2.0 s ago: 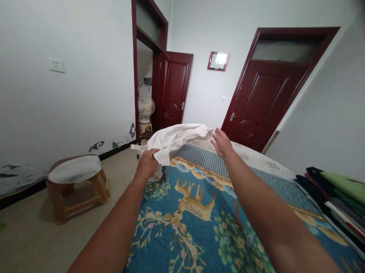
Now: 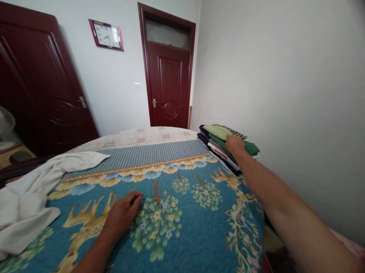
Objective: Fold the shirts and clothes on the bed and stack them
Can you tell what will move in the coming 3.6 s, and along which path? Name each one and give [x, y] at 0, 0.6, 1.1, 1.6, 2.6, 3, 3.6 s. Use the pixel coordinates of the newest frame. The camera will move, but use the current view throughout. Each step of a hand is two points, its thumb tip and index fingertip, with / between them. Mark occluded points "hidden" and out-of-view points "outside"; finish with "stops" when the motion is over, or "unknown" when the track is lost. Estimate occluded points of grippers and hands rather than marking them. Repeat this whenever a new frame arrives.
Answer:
light green shirt: [224, 133] [204, 127] [144, 189] [145, 189] [152, 190] [148, 196] [152, 194]
left hand: [142, 197]/[144, 198] [143, 196]/[145, 196] [128, 189]/[129, 187] [124, 199]/[117, 191] [113, 201]/[114, 197] [130, 200]/[131, 195] [126, 198]/[126, 188]
right hand: [229, 141]/[229, 139] [213, 124]/[213, 125] [155, 190]/[153, 188] [162, 186]/[159, 178] [187, 174]/[183, 172] [162, 221]/[158, 195] [176, 179]/[175, 181]

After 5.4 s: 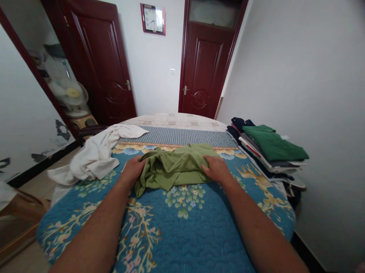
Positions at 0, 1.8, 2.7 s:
light green shirt: [176, 167] [179, 165] [178, 160]
left hand: [153, 158]/[151, 159] [135, 158]/[136, 156] [131, 147]/[123, 138]
right hand: [203, 164]/[204, 157] [236, 155]/[234, 149] [230, 149]/[238, 140]

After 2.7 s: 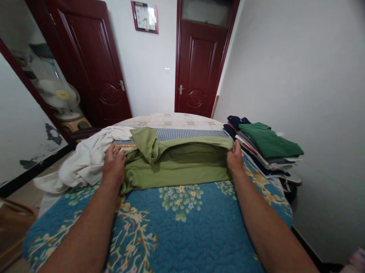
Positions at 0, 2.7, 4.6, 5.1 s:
light green shirt: [174, 161] [171, 177] [175, 182] [148, 178]
right hand: [227, 148]/[235, 138] [189, 202]/[188, 205] [241, 151]/[244, 148] [174, 130]/[176, 127]

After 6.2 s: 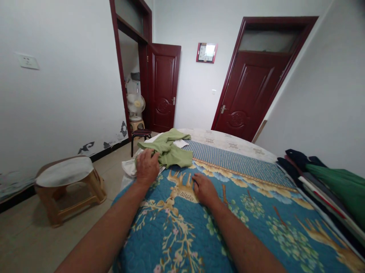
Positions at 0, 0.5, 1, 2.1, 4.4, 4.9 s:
light green shirt: [167, 149] [164, 152] [164, 150] [160, 152] stops
dark green shirt: [342, 188] [342, 188] [342, 188] [342, 188] [237, 197] [237, 197]
left hand: [157, 161]/[160, 155] [175, 162]/[176, 163] [160, 162]/[157, 164] [185, 180]/[182, 182] [218, 199]/[216, 186] [220, 201]/[218, 186]
right hand: [196, 183]/[191, 177] [197, 189]/[191, 184] [197, 189]/[191, 184] [304, 199]/[299, 189] unknown

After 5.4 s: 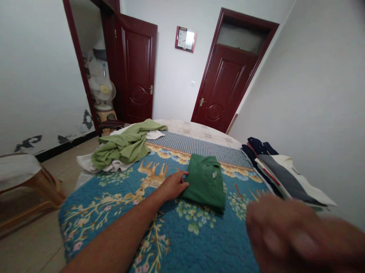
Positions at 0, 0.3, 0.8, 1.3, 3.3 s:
dark green shirt: [205, 180] [206, 182] [206, 182] [202, 180] [189, 177]
left hand: [187, 184]/[189, 175] [186, 186]/[190, 178] [187, 188]/[190, 180] [191, 171]/[190, 176] [164, 157]/[164, 155]
right hand: [262, 258]/[243, 224] [220, 173]/[222, 170] [216, 179]/[216, 179] [194, 181]/[191, 184] [228, 175]/[224, 173]

